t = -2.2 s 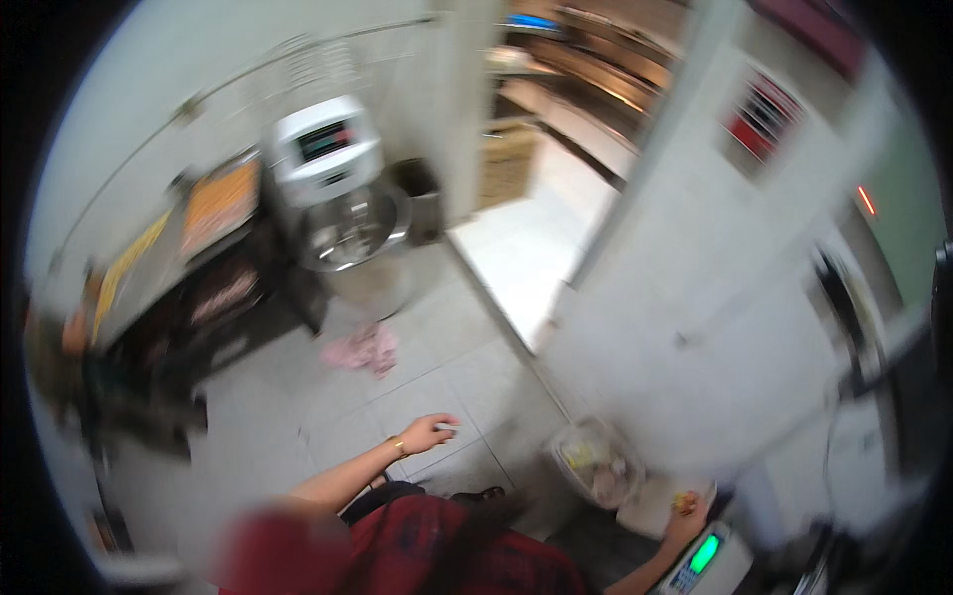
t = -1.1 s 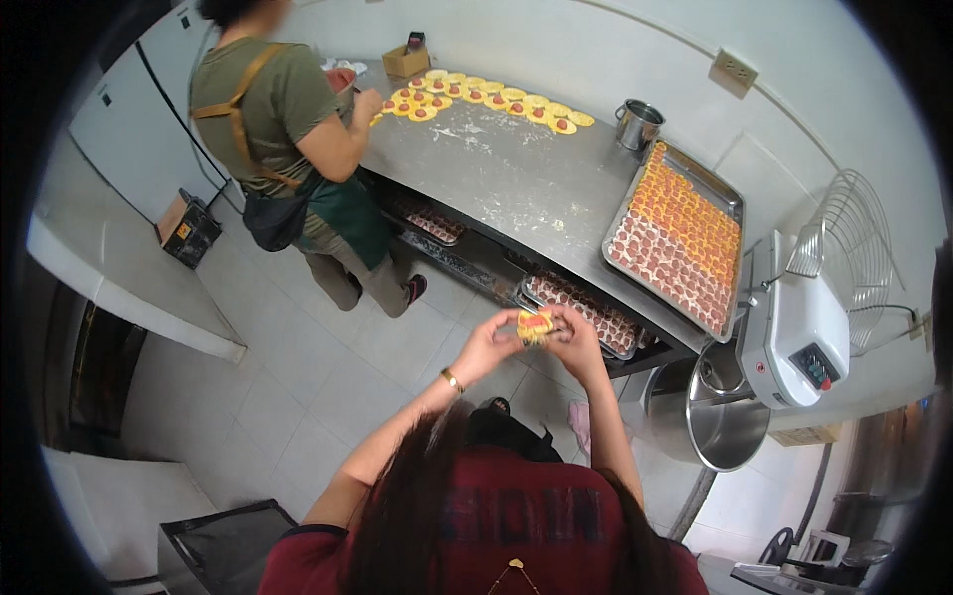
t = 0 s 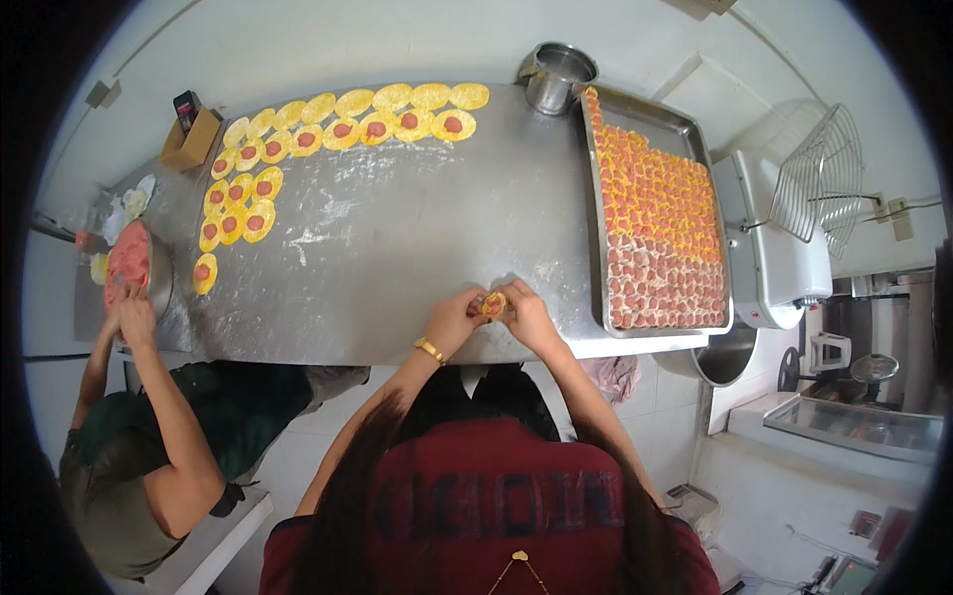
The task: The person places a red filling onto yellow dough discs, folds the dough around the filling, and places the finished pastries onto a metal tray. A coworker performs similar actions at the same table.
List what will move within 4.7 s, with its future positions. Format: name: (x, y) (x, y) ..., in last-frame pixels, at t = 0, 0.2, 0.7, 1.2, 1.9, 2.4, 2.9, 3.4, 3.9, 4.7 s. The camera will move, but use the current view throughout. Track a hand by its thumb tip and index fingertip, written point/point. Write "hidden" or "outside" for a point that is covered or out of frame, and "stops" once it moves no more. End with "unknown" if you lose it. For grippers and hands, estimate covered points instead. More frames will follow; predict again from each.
yellow dough wrapper with red filling: (493, 305) (498, 298) (509, 299) (507, 299) (507, 295) (509, 286) (506, 286) (505, 280) (685, 151) (678, 131)
left hand: (488, 316)/(483, 296) (498, 310)/(492, 292) (504, 307)/(497, 293) (504, 306)/(499, 293) (502, 302)/(498, 287) (501, 295)/(493, 282) (502, 294)/(495, 280) (494, 286)/(488, 274) (484, 288)/(482, 283) (524, 331)/(519, 323)
right hand: (502, 311)/(496, 292) (513, 301)/(504, 287) (523, 301)/(515, 286) (518, 303)/(509, 286) (514, 301)/(510, 280) (517, 288)/(510, 268) (514, 289)/(506, 273) (515, 288)/(503, 264) (686, 159)/(687, 143) (682, 137)/(673, 131)

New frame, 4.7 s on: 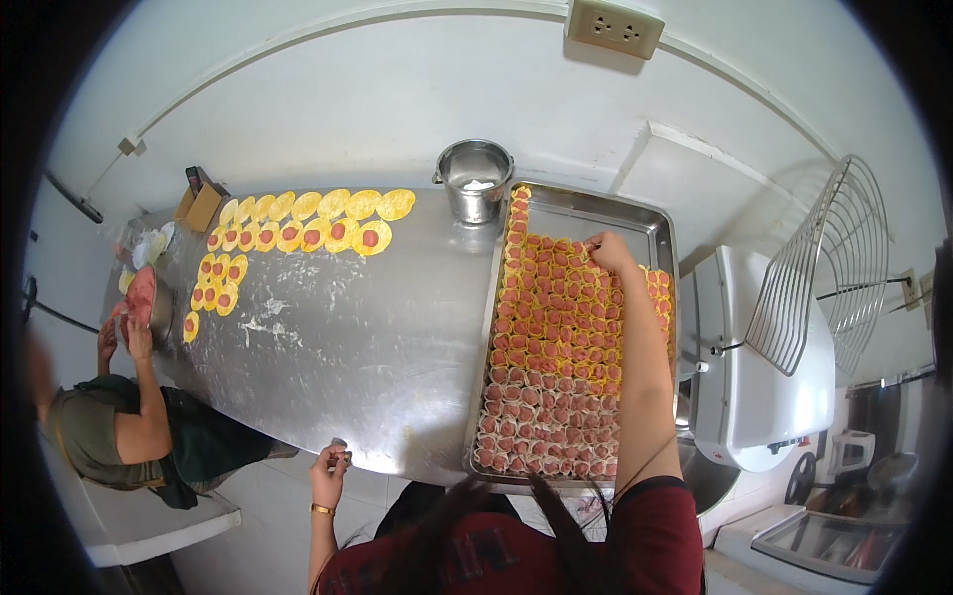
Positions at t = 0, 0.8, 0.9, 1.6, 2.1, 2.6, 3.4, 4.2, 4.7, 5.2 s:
yellow dough wrapper with red filling: (225, 299) (225, 299) (225, 299) (222, 326) (238, 329) (348, 393) (345, 399) (358, 414) stops
left hand: (343, 457)/(341, 449) (335, 463)/(333, 456) (326, 469)/(324, 464) (203, 348)/(200, 351) (204, 345)/(207, 339) (299, 397)/(307, 386) (307, 406)/(307, 400) (324, 423)/(319, 409) stops
right hand: (593, 254)/(585, 247) (588, 259)/(588, 259) (586, 268)/(583, 260) (419, 411)/(415, 401) (314, 421)/(310, 409) (325, 400)/(325, 396) (317, 416)/(316, 406) (333, 417)/(327, 402) (335, 426)/(325, 412) (334, 424)/(328, 411)

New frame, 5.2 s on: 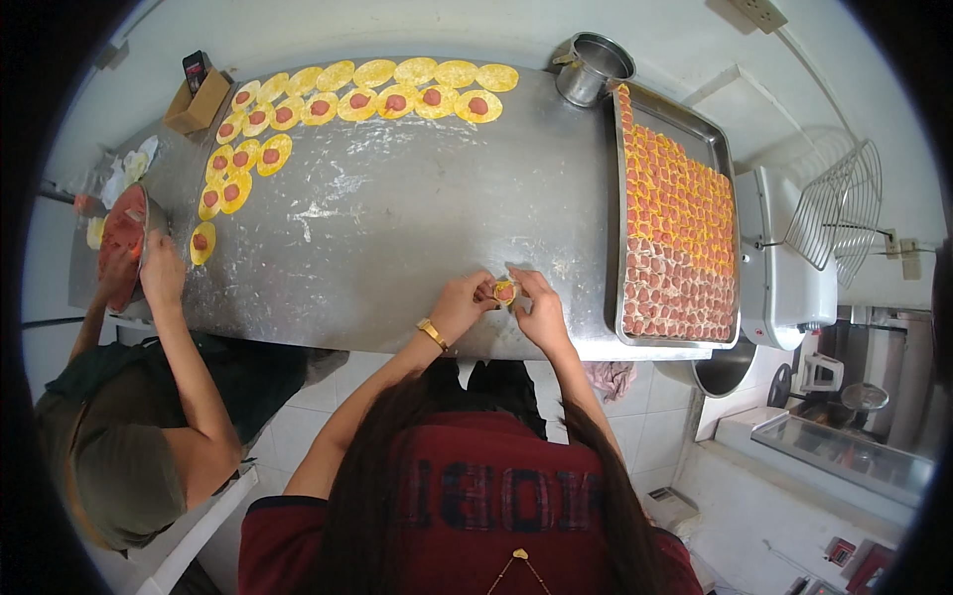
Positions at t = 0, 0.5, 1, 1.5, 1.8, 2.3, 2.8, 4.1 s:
yellow dough wrapper with red filling: (505, 292) (507, 292) (504, 289) (478, 316) (480, 319) (605, 265) (731, 144) (710, 147)
yellow dough wrapper with red filling: (201, 242) (201, 242) (201, 242) (201, 242) (205, 248) (219, 253) (427, 288) (495, 286)
left hand: (500, 301)/(492, 286) (501, 298)/(495, 283) (499, 296)/(492, 281) (238, 290)/(240, 290) (195, 272)/(192, 279) (201, 255)/(206, 240) (453, 269)/(471, 257) (547, 260)/(558, 253)
right hand: (516, 296)/(511, 279) (515, 301)/(509, 277) (508, 294)/(504, 271) (487, 325)/(470, 301) (492, 325)/(473, 304) (610, 274)/(605, 253) (732, 148)/(730, 137) (715, 148)/(704, 144)

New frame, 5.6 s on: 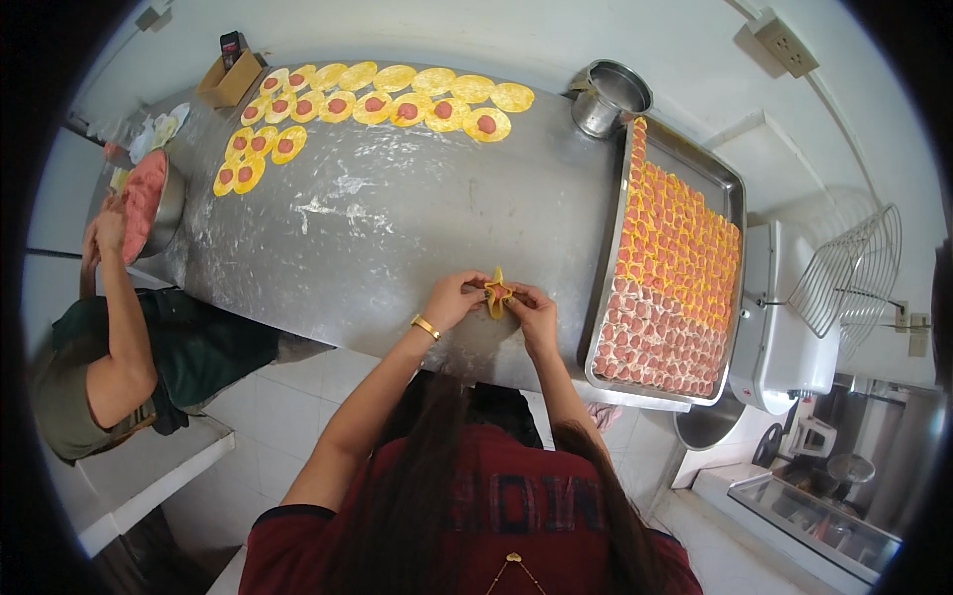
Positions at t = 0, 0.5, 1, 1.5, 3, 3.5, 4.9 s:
yellow dough wrapper with red filling: (496, 293) (504, 285) (514, 305) (528, 309) (533, 309) (538, 311) (507, 318)
left hand: (481, 292)/(487, 280) (488, 293)/(486, 280) (503, 311)/(501, 294) (531, 315)/(521, 302) (526, 318)/(525, 303) (529, 314)/(530, 299) (235, 191)/(228, 205)
right hand: (505, 299)/(506, 283) (514, 298)/(516, 281) (523, 312)/(524, 289) (541, 314)/(537, 296) (547, 319)/(542, 296) (546, 318)/(542, 301) (503, 322)/(503, 300)

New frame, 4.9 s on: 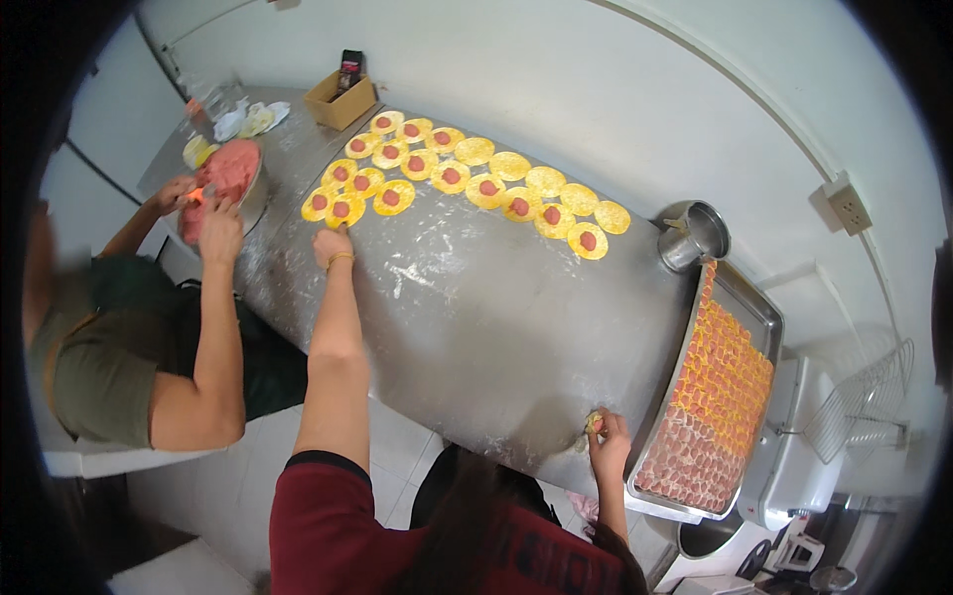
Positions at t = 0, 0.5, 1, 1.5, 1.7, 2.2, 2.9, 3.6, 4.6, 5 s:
yellow dough wrapper with red filling: (594, 424) (720, 387) (793, 331) (779, 332) (779, 334) (780, 334) (778, 335) (781, 338) hidden hidden
yellow dough wrapper with red filling: (344, 210) (382, 218) (617, 384) (681, 422) (694, 429) (696, 435) (701, 430) (707, 419) (633, 412) (650, 415)
left hand: (342, 224)/(329, 235) (345, 218)/(354, 213) (507, 370)/(522, 359) (569, 409)/(583, 401) (586, 413)/(597, 407) (588, 420)/(598, 414) (598, 414)/(607, 410) (605, 393)/(615, 389) (600, 400)/(605, 390) (610, 403)/(608, 396)
right hand: (594, 428)/(600, 410) (718, 393)/(728, 380) (793, 335)/(796, 326) (782, 335)/(779, 331) (782, 338)/(780, 335) (784, 340)/(781, 330) (783, 337)/(778, 332) (793, 322)/(798, 307) (614, 410)/(616, 399) (626, 417)/(630, 405)

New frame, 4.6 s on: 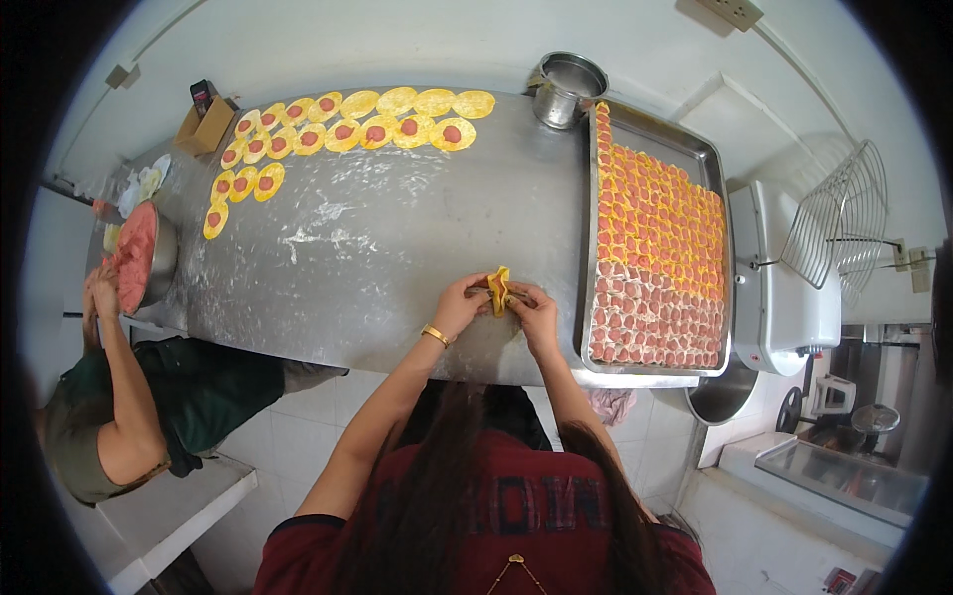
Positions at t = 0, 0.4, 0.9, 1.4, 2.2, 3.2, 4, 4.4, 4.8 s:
yellow dough wrapper with red filling: (499, 290) (505, 286) (515, 300) (524, 306) (522, 311) (533, 303) (532, 290) (571, 279) (730, 166)
left hand: (487, 291)/(491, 280) (492, 290)/(488, 284) (501, 306)/(500, 295) (516, 313)/(515, 295) (518, 323)/(512, 310) (523, 310)/(526, 292) (520, 299)/(520, 283) (527, 293)/(525, 280) (523, 310)/(519, 302)
right hand: (510, 297)/(508, 285) (518, 299)/(519, 286) (525, 308)/(526, 286) (541, 312)/(533, 295) (535, 316)/(526, 302) (542, 313)/(539, 292) (540, 300)/(534, 274) (574, 287)/(570, 268) (729, 170)/(730, 159)

